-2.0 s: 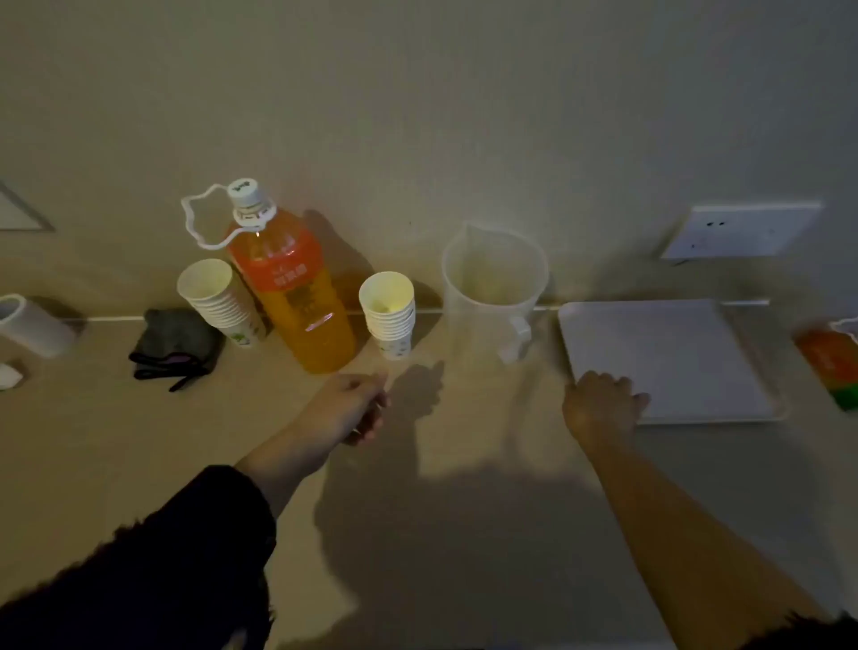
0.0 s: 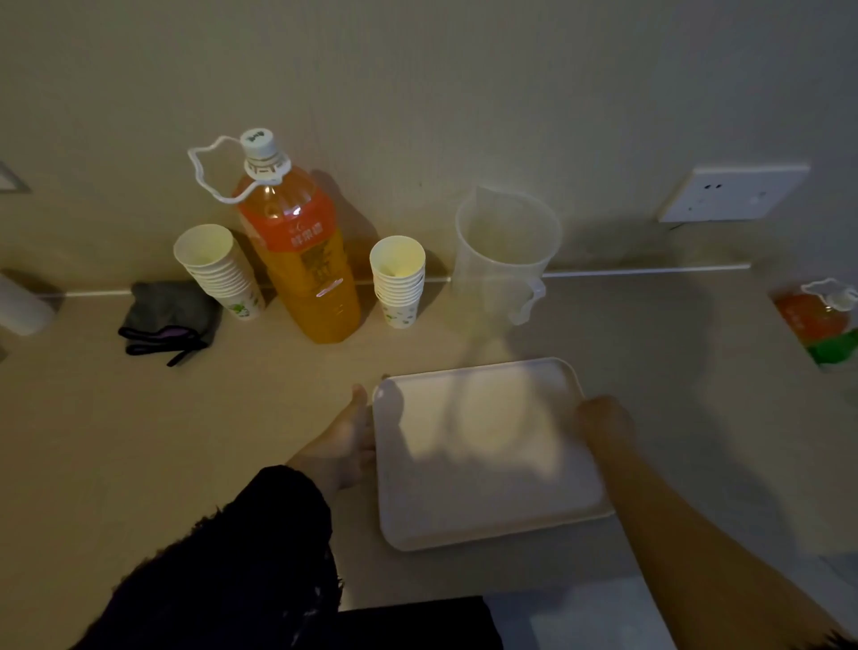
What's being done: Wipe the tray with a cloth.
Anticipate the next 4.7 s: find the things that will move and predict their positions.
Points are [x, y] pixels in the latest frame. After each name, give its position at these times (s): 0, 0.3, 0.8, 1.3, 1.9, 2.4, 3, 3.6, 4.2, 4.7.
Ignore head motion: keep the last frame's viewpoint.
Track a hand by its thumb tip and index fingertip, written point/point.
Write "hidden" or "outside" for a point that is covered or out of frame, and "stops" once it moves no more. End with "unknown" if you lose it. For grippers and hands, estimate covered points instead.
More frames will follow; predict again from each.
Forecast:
white rectangular tray: [488, 452] [407, 457] [387, 464] [377, 468] [377, 468] [377, 468] [377, 468] [380, 465] stops
gray and purple cloth: [170, 319] [170, 319] [170, 319] [170, 319] [169, 312] [180, 359] [348, 435] [394, 420] [318, 495] [360, 517]
left hand: [362, 384]/[393, 418] [264, 384]/[280, 428] [233, 400]/[270, 434] [219, 370]/[226, 395] [208, 328]/[201, 338] [177, 347]/[166, 363] [254, 430]/[261, 437] [269, 493]/[270, 482] [258, 493]/[262, 486] [269, 490]/[279, 466]
right hand: [583, 417]/[586, 425] [509, 411]/[520, 419] [480, 429]/[493, 427] [394, 382]/[400, 373] [384, 372]/[384, 372] [271, 375]/[271, 393] [367, 410]/[360, 406] [388, 438]/[393, 411] [297, 520]/[285, 509] [351, 518]/[337, 513]

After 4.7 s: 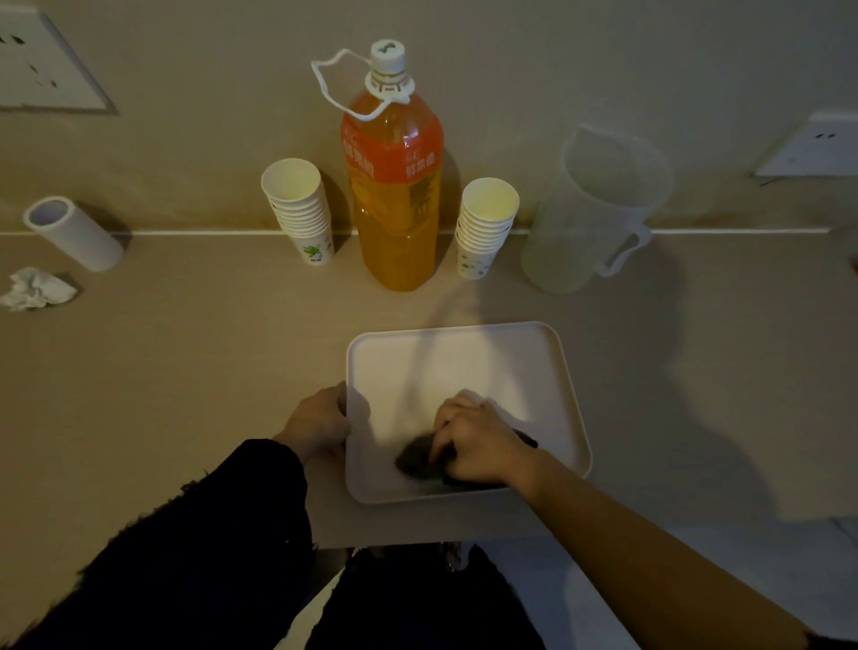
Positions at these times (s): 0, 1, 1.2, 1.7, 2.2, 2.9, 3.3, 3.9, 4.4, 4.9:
gray and purple cloth: [453, 456] [406, 361] [468, 354] [532, 346] [579, 480] [382, 517] [401, 462] [424, 364] [419, 352] [323, 342]
left hand: [357, 428]/[363, 407] [373, 418]/[362, 406] [367, 418]/[358, 406] [369, 415]/[361, 422] [359, 422]/[367, 410] [373, 420]/[361, 410] [366, 417]/[356, 402] [439, 326]/[435, 333] [358, 311]/[385, 320] [273, 282]/[325, 284]
right hand: [441, 457]/[424, 453] [381, 379]/[384, 340] [440, 372]/[451, 337] [522, 365]/[531, 336] [547, 433]/[542, 418] [360, 480]/[353, 458] [392, 440]/[385, 425] [429, 318]/[425, 315] [490, 291]/[477, 295] [378, 279]/[362, 308]

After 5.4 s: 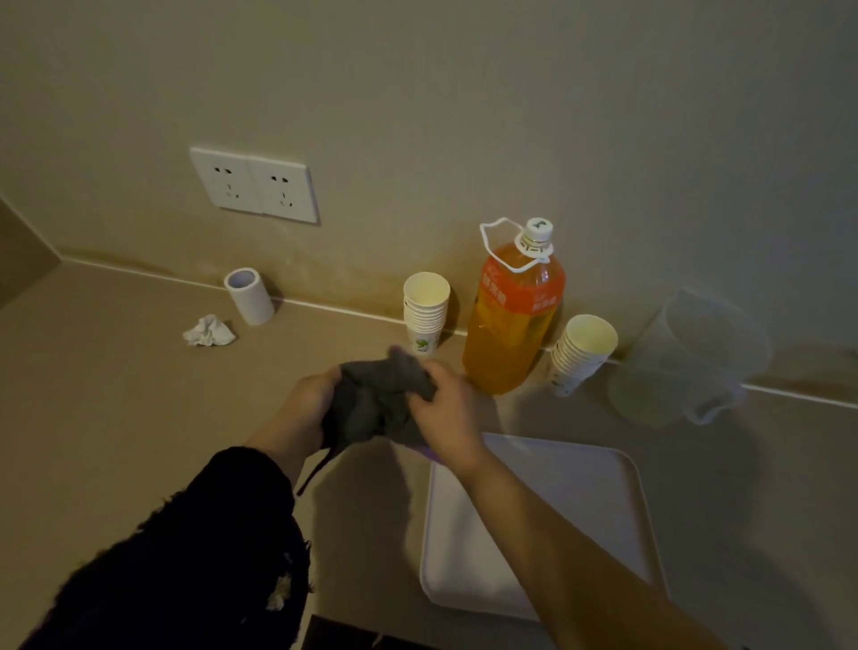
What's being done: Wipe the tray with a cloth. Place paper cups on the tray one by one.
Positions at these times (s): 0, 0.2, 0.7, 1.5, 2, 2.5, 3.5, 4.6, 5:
white rectangular tray: [542, 527] [542, 527] [542, 527] [540, 528] [526, 535] stops
gray and purple cloth: [375, 401] [372, 396] [352, 338] [354, 346] stops
stack of paper cups: [581, 354] [581, 354] [581, 354] [581, 354] [581, 354] [581, 354] [580, 355] [543, 413] [507, 428]
left hand: [342, 365]/[367, 380] [374, 363]/[377, 367] [395, 373]/[389, 377] [458, 438]/[456, 454] [441, 426]/[447, 449] [437, 428]/[444, 461] [440, 437]/[439, 472] [567, 448]/[540, 374] [534, 451]/[506, 387]
right hand: [409, 387]/[406, 374] [357, 405]/[357, 395] [439, 410]/[457, 431] [635, 478]/[641, 472] [645, 501]/[646, 509] [561, 367]/[606, 343] [556, 358]/[601, 329] [529, 416]/[533, 367] [504, 433]/[514, 388]

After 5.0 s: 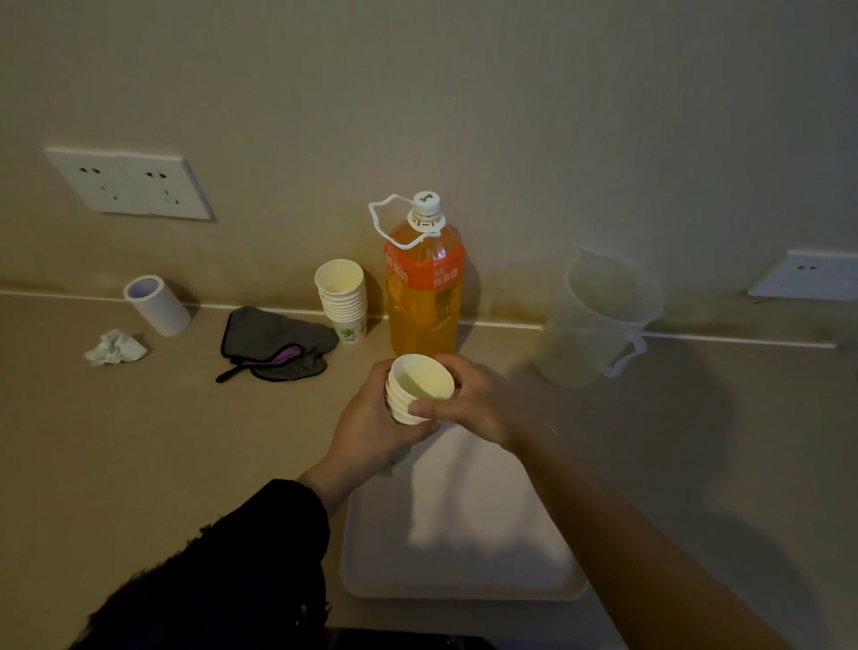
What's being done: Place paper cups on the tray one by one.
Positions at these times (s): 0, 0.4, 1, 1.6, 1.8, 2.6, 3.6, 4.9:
stack of paper cups: [413, 405] [386, 416] [376, 428] [317, 413] [315, 412] [325, 407] [364, 466] [353, 475]
white paper cup with green print: hidden hidden [392, 388] [395, 437] [382, 429] [383, 426] hidden [386, 427]
white paper cup with green print: hidden hidden hidden hidden hidden hidden [409, 390] [440, 430]
left hand: [443, 424]/[412, 364] [407, 440]/[390, 383] [402, 440]/[386, 379] [346, 423]/[309, 381] [345, 426]/[306, 381] [354, 421]/[319, 374] [398, 468]/[374, 417] [385, 486]/[356, 431]
right hand: [409, 410]/[422, 365] [381, 437]/[391, 366] [379, 414]/[397, 351] [388, 464]/[407, 401] [372, 453]/[392, 394] [393, 418]/[401, 354] [414, 369]/[433, 333] [428, 465]/[445, 388]

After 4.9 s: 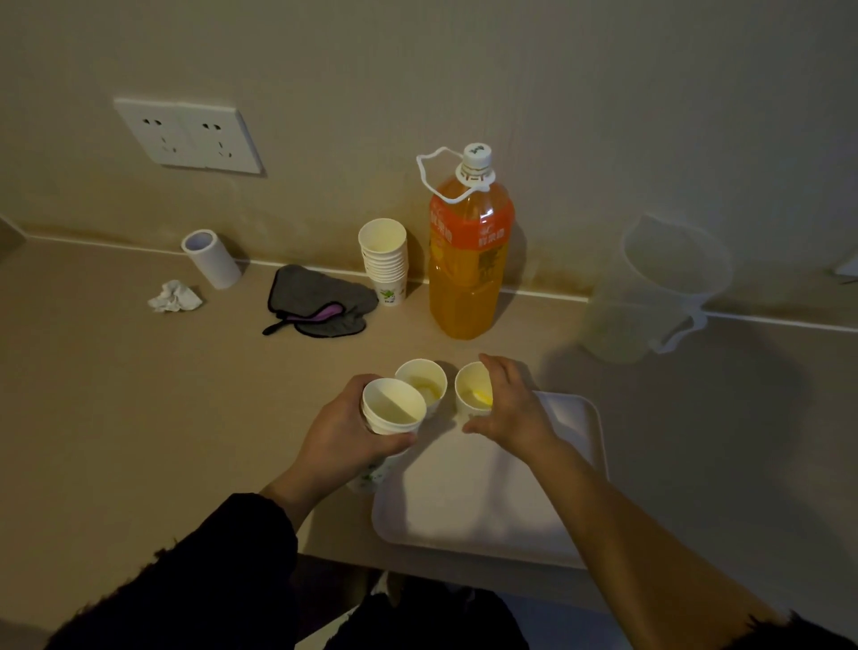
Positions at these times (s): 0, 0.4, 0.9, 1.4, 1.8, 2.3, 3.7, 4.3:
stack of paper cups: [387, 428] [416, 427] [453, 434] [448, 453] [444, 454] [435, 450] [466, 453] [462, 458]
white paper cup with green print: hidden hidden hidden [520, 335] [550, 400] [530, 397] stops
left hand: [418, 440]/[392, 386] [447, 441]/[424, 381] [494, 437]/[470, 380] [481, 451]/[457, 398] [475, 455]/[454, 405] [464, 455]/[442, 398] [513, 455]/[472, 381] [496, 459]/[472, 402]
right hand: [460, 426]/[481, 353] [495, 398]/[507, 342] [464, 420]/[468, 372] [539, 331]/[559, 301] [538, 422]/[570, 372] [519, 420]/[548, 372] [472, 418]/[479, 376] [572, 330]/[604, 310]

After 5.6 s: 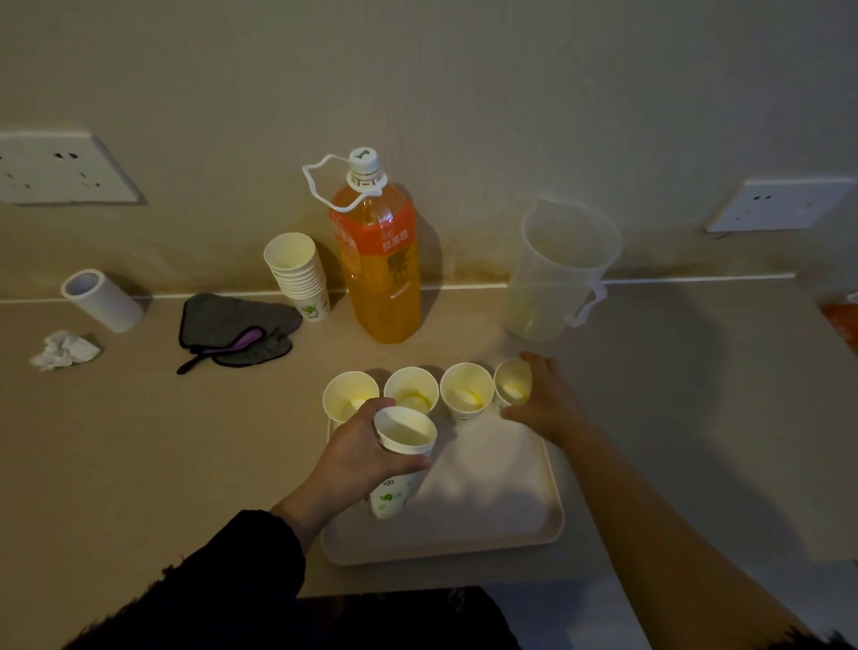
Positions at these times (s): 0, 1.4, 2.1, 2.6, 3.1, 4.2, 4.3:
stack of paper cups: [399, 460] [344, 465] [277, 451] [277, 446] [274, 435] stops
white paper cup with green print: hidden [404, 385] [350, 473] [339, 462] stops
left hand: [429, 458]/[401, 403] [381, 455]/[339, 396] [307, 429]/[250, 387] [305, 424]/[250, 380] [303, 412]/[247, 370] [292, 411]/[238, 373] [295, 410]/[241, 371]
right hand: [500, 414]/[523, 353] [394, 377]/[422, 330] [348, 505]/[344, 439] [346, 491]/[338, 433] [349, 444]/[353, 419] [363, 418]/[314, 375] [367, 421]/[318, 368]

